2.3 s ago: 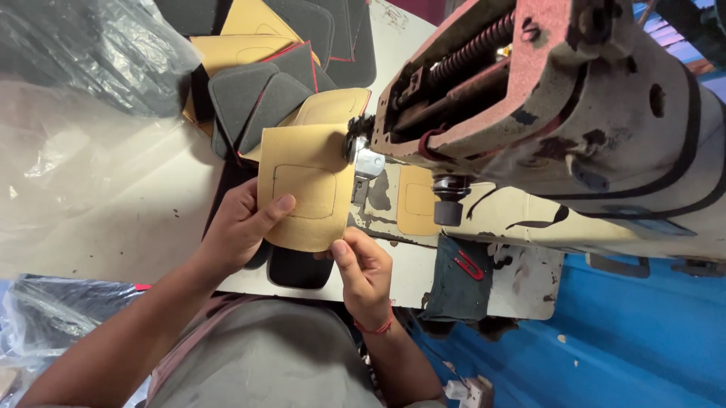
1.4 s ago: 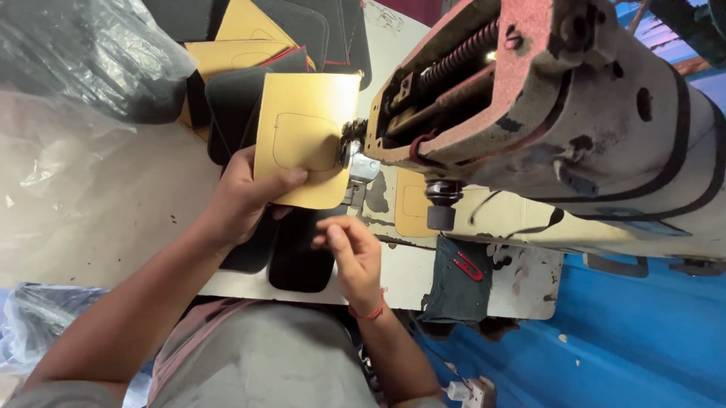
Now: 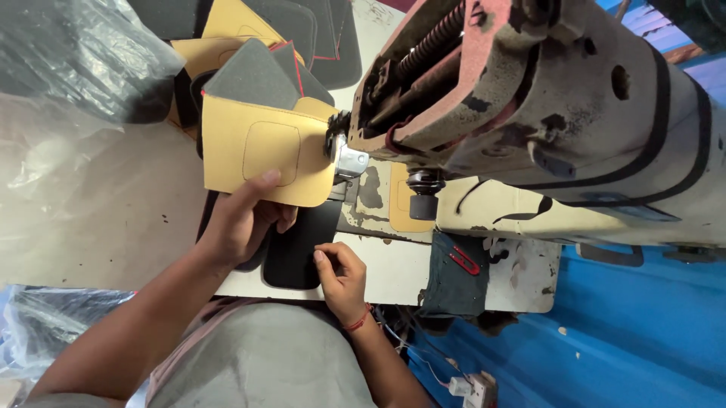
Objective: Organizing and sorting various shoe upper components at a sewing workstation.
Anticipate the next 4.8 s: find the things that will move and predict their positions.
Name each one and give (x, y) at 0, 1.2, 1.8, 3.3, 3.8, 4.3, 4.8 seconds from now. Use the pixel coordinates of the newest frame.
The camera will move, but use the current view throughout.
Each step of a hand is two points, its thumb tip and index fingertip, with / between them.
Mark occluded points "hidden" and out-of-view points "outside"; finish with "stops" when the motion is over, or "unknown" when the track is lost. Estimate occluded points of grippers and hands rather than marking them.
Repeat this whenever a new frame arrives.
yellow and black stitched shoe tongue: (269, 152) (273, 169) (282, 175) (295, 125) (297, 108) (280, 119) (304, 233)
dark gray red-edged shoe tongue: (252, 77) (207, 132) (207, 132) (207, 132) (207, 132) (213, 97) (212, 151)
left hand: (269, 173)/(289, 179) (313, 223)/(333, 228) (267, 189)/(253, 153) (292, 165)/(276, 122) (293, 147)/(275, 101) (272, 160)/(256, 149) (279, 242)/(281, 239)
right hand: (318, 254)/(316, 251) (319, 253)/(328, 232) (309, 236)/(297, 222) (534, 265)/(566, 267) (541, 243)/(579, 244) (559, 258)/(590, 247) (529, 262)/(566, 257)

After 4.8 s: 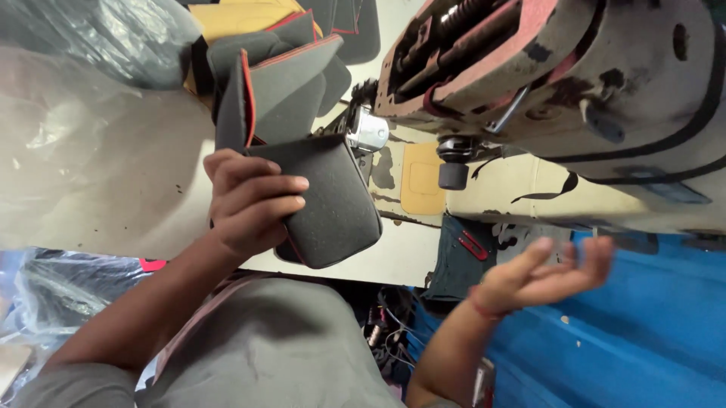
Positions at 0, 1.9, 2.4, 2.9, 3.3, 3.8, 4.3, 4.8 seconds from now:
yellow and black stitched shoe tongue: (323, 198) (308, 177) (299, 146) (286, 125) (295, 114) (291, 111) (281, 123) (279, 135)
dark gray red-edged shoe tongue: (235, 108) (238, 99) (221, 92) (207, 98) (205, 92) (206, 100) (199, 114) (207, 121)
left hand: (298, 207)/(299, 204) (306, 176)/(323, 150) (293, 141)/(304, 117) (279, 123)/(284, 100) (280, 104)/(287, 81) (275, 99)/(282, 72) (270, 125)/(270, 99) (270, 145)/(264, 123)
right hand: (548, 240)/(587, 236) outside unknown

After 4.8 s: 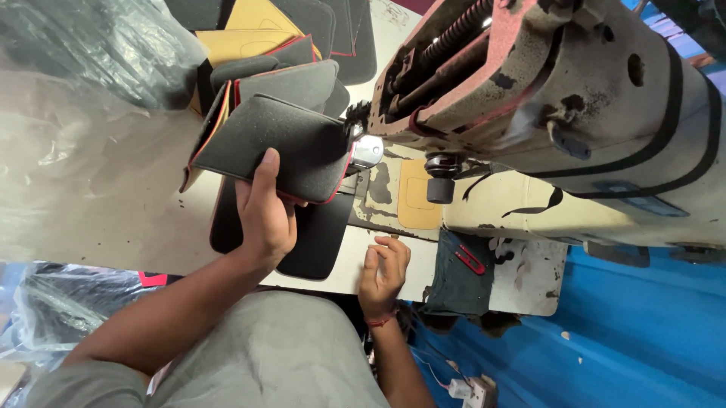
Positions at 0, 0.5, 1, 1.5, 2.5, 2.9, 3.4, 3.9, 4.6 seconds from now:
yellow and black stitched shoe tongue: (278, 147) (277, 143) (278, 137) (278, 131) (284, 144) (289, 159) (305, 145) (304, 178) (305, 174)
dark gray red-edged shoe tongue: (209, 134) (210, 138) (206, 150) (207, 143) (226, 198) (239, 220) (265, 240) (292, 262) (301, 257)
left hand: (269, 157)/(264, 136) (283, 158)/(282, 151) (285, 153)/(284, 149) (283, 147)/(281, 136) (269, 174)/(303, 186) (290, 198)/(332, 223) (313, 200)/(305, 178) (293, 202)/(270, 150) (301, 209)/(284, 169)

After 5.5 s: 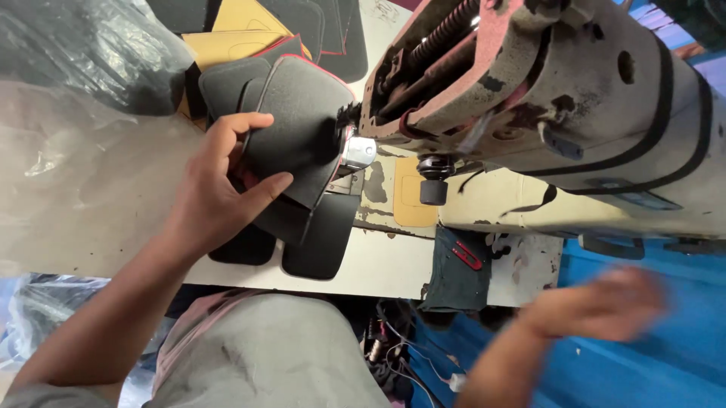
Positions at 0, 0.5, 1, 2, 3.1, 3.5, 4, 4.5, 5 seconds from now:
yellow and black stitched shoe tongue: (295, 130) (331, 106) (330, 92) (305, 110) stops
dark gray red-edged shoe tongue: (281, 219) (272, 187) (262, 181) (232, 165) stops
yellow shoe tongue panel: (411, 193) (411, 193) (411, 193) (400, 186) (417, 233) (310, 256) (301, 252) (299, 254) (295, 249)
black foam lining piece: (321, 238) (321, 238) (321, 238) (330, 238) (298, 240) (293, 213) (291, 207) hidden hidden
left hand: (285, 180)/(265, 123) (287, 135)/(303, 86) (284, 102)/(306, 76) (307, 237)/(305, 191) (276, 234)/(285, 216) (272, 236)/(289, 215) (274, 230)/(295, 215) (279, 242)/(298, 226) (280, 239)/(293, 223)

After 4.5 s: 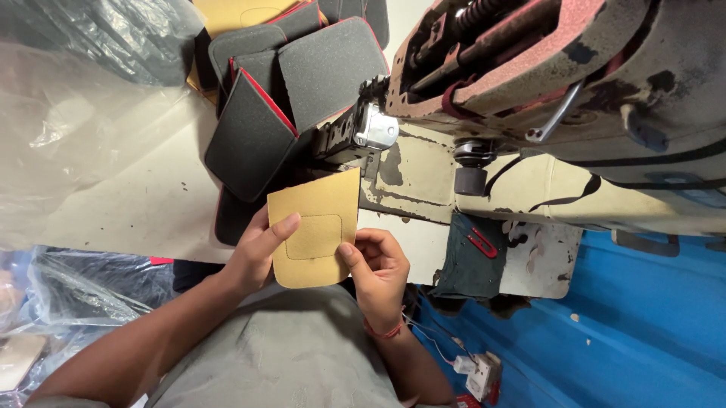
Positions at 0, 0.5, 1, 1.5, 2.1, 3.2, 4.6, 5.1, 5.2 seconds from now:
yellow shoe tongue panel: (313, 231) (310, 226) (307, 224) (307, 217) (308, 199) (312, 179) (312, 156) (321, 119) (319, 115)
left hand: (292, 218)/(310, 202) (293, 216)/(306, 199) (290, 213)/(305, 198) (288, 202)/(307, 192) (298, 184)/(298, 178) (302, 161)/(301, 145) (299, 189)/(315, 170) (309, 147)/(323, 137) (310, 142)/(322, 135)
right hand: (346, 246)/(352, 235) (343, 246)/(349, 241) (343, 244)/(348, 242) (346, 220)/(347, 218) (353, 200)/(348, 211) (580, 233)/(619, 232) (347, 217)/(333, 224) (358, 183)/(343, 191) (358, 186)/(344, 193)

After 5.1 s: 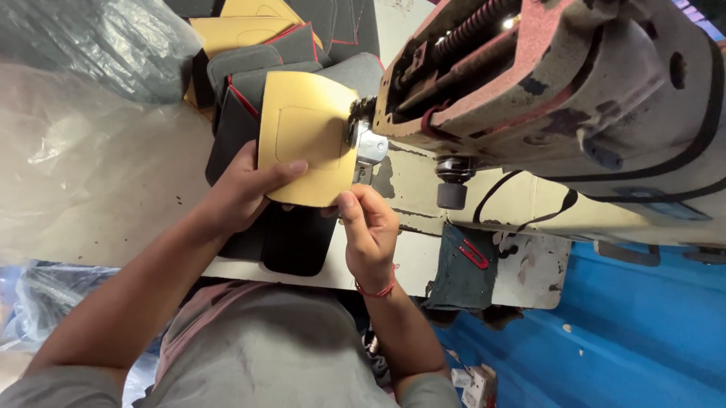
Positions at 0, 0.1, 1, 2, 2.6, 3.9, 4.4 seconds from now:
yellow and black stitched shoe tongue: (352, 75) (352, 75) (302, 31) (258, 62) (256, 55) (216, 187) (216, 187)
yellow shoe tongue panel: (309, 139) (306, 136) (277, 120) (284, 149) (284, 132) (306, 171) (296, 169)
left hand: (298, 166)/(312, 155) (299, 161)/(310, 153) (299, 154)/(302, 141) (302, 183)/(305, 178) (300, 161)/(301, 156) (321, 267)/(343, 275) (288, 197)/(268, 158)
right hand: (347, 198)/(332, 206) (347, 202)/(333, 208) (334, 256)/(336, 258) (334, 256)/(334, 258) (327, 255)/(329, 257) (341, 258)/(344, 241) (328, 227)/(326, 226)

